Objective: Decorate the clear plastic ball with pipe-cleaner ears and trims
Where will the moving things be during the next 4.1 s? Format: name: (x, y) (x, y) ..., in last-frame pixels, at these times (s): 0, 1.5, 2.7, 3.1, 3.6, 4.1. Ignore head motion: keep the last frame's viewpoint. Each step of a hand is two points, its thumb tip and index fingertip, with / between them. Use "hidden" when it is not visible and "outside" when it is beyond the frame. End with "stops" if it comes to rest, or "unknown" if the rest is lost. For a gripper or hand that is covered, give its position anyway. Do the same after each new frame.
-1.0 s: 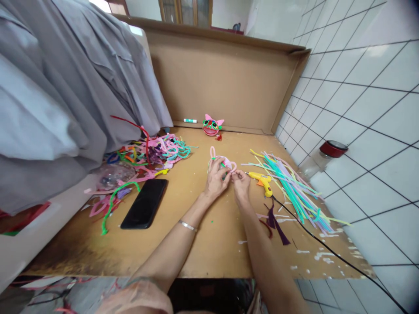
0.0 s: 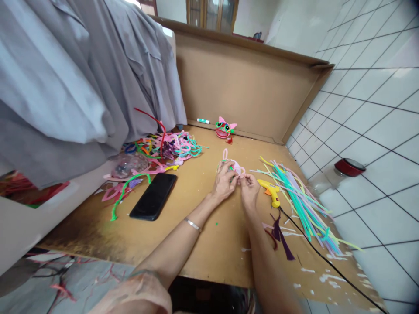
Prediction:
left hand: (237, 177)/(238, 177) (235, 176)/(236, 169) (236, 173)/(238, 174) (235, 174)/(238, 174) (232, 173)/(235, 172) (229, 177)/(232, 163)

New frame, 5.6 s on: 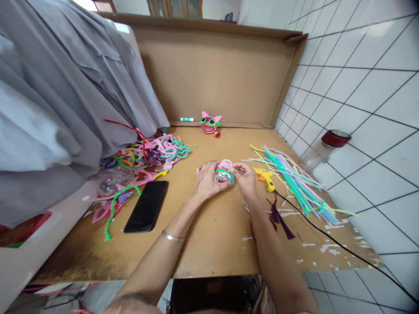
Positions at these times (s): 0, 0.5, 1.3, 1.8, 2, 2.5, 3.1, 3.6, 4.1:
left hand: (229, 183)/(221, 165) (229, 182)/(222, 166) (224, 175)/(221, 165) (222, 175)/(222, 167) (225, 175)/(220, 165) (231, 175)/(224, 171) (228, 174)/(224, 167) (225, 176)/(222, 165) (224, 176)/(223, 167)

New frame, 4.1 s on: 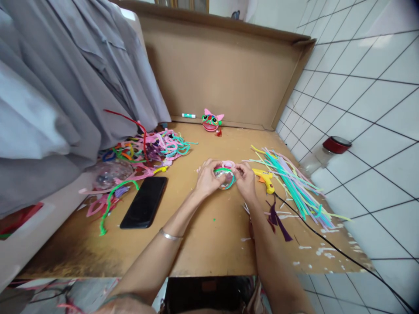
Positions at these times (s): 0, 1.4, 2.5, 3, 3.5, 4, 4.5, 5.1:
left hand: (225, 175)/(225, 167) (240, 186)/(241, 185) (235, 184)/(237, 188) (228, 178)/(230, 170) (220, 176)/(206, 156) (225, 178)/(214, 155) (224, 176)/(220, 161) (224, 174)/(218, 161)
right hand: (233, 168)/(232, 170) (239, 168)/(241, 171) stops

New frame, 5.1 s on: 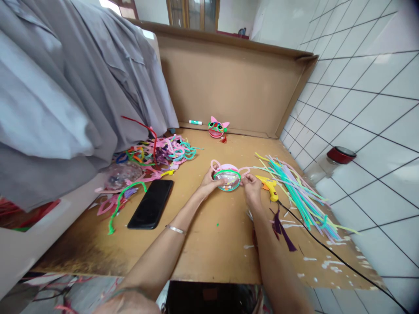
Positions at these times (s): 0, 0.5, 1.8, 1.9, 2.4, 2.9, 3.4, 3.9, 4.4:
left hand: (228, 180)/(223, 167) (221, 180)/(217, 167) stops

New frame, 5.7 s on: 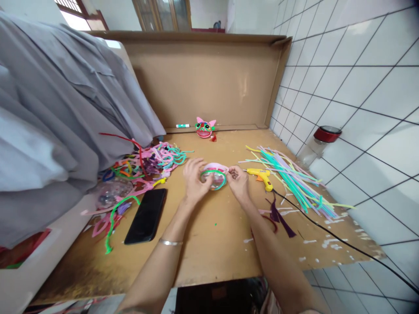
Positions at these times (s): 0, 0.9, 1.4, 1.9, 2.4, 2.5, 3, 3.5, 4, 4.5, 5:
left hand: (210, 174)/(206, 165) (221, 180)/(223, 174) (220, 180)/(222, 175) (219, 179)/(221, 173) (217, 179)/(221, 176) (217, 179)/(220, 176) (221, 182)/(217, 170) (219, 181)/(217, 168) (223, 184)/(221, 172) stops

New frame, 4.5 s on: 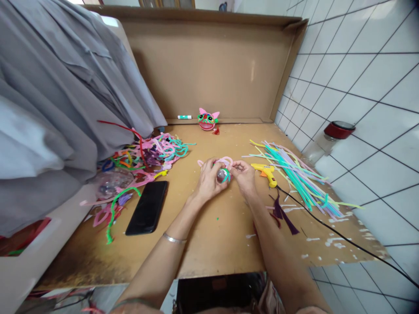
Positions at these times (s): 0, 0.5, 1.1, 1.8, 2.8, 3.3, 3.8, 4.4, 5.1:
left hand: (228, 178)/(225, 169) (227, 178)/(225, 169) (228, 177)/(224, 167) (225, 175)/(220, 166) (226, 168)/(219, 162) (227, 168)/(218, 163) (232, 169)/(226, 164) (219, 171)/(214, 163) (218, 173)/(201, 151)
right hand: (227, 166)/(231, 167) (226, 165)/(229, 167) (228, 166)/(229, 169) (230, 165)/(231, 169) (229, 166)/(230, 168) (229, 167)/(229, 168) (234, 167)/(234, 169) (236, 166)/(238, 169) (233, 168)/(235, 172)

